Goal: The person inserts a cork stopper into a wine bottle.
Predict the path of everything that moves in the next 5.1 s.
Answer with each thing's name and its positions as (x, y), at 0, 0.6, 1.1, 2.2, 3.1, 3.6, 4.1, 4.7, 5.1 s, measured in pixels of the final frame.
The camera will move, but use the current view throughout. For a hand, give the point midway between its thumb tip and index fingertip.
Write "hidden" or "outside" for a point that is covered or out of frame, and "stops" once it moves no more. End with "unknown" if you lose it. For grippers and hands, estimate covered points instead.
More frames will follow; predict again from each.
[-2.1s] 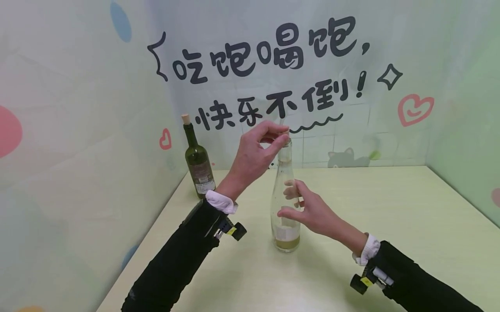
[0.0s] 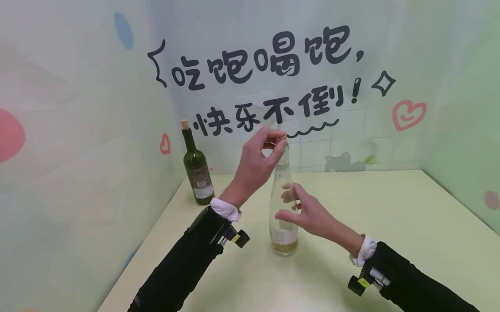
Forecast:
clear glass wine bottle: (283, 203) (284, 202) (282, 202) (281, 201) (274, 197) (267, 190) (260, 183) (251, 174) (242, 168)
tan cork stopper: (281, 138) (281, 138) (281, 138) (281, 138) (272, 136) (265, 132) (255, 127) (244, 122) (235, 119)
left hand: (281, 140) (275, 144) (273, 166) (280, 191) (272, 187) (265, 182) (257, 175) (248, 166) (241, 160)
right hand: (275, 199) (275, 198) (277, 199) (316, 202) (378, 203) (395, 208) (407, 209) (414, 209) (416, 209)

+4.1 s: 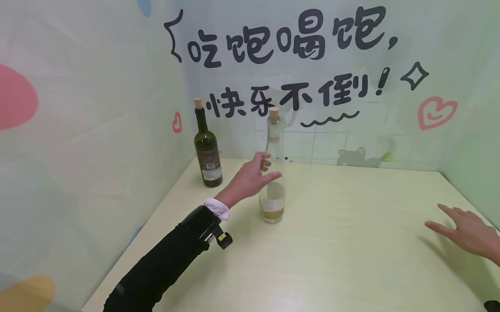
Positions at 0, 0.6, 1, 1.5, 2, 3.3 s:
clear glass wine bottle: (273, 172) (264, 162) (255, 156) (251, 150) (243, 145) (239, 141)
tan cork stopper: (273, 114) (262, 107) (252, 103) (247, 100) (237, 97) (232, 94)
left hand: (271, 164) (261, 154) (254, 147) (248, 143) (241, 137) (236, 135)
right hand: (424, 212) (431, 213) (434, 213) (432, 213) (438, 211) (436, 213)

